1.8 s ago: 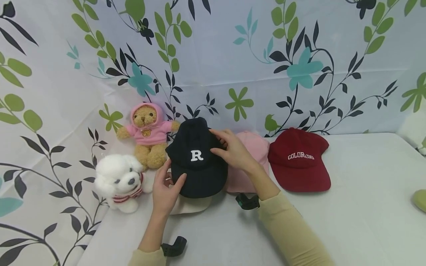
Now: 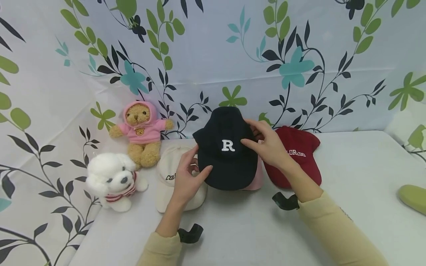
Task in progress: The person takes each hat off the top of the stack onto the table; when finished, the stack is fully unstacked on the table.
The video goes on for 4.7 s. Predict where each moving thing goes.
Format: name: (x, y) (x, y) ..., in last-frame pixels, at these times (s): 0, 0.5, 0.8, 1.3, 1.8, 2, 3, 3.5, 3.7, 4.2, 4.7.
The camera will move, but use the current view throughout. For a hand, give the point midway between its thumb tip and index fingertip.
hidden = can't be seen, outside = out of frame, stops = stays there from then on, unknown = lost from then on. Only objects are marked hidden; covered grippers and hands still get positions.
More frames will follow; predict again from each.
navy cap with white R: (227, 149) (255, 144) (270, 141) (299, 139) (325, 139) (333, 140) (352, 147) (349, 154) stops
left hand: (202, 155) (226, 150) (242, 148) (269, 147) (294, 147) (303, 148) (326, 155) (326, 162) unknown
right hand: (240, 131) (267, 126) (285, 124) (315, 122) (338, 119) (345, 119) (363, 126) (360, 138) (358, 138) (360, 137) (359, 143)

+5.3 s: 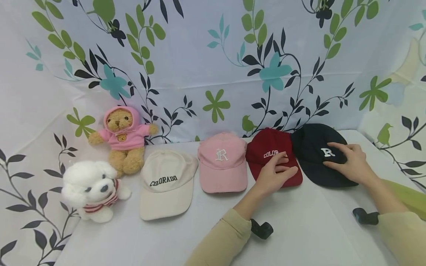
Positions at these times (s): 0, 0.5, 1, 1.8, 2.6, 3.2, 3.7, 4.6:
left hand: (287, 161) (271, 165) (264, 166) (239, 164) (214, 170) (190, 180) (172, 185) (143, 189)
right hand: (323, 154) (321, 153) (321, 152) (299, 139) (249, 140) (216, 145) (197, 147) (179, 153)

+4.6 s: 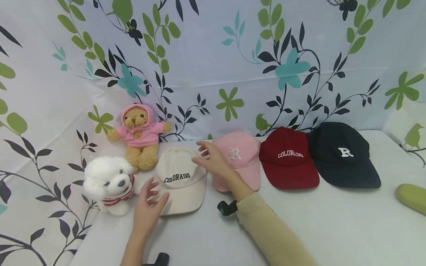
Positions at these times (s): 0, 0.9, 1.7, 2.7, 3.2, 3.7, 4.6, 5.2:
cream Colorado cap: (180, 180) (179, 181) (178, 179) (180, 174) (182, 170) (184, 167) stops
left hand: (158, 185) (154, 192) (155, 192) (159, 189) (161, 183) (164, 179) (164, 179) (169, 172)
right hand: (192, 151) (190, 159) (189, 158) (194, 153) (197, 148) (198, 146) (196, 147) (200, 142)

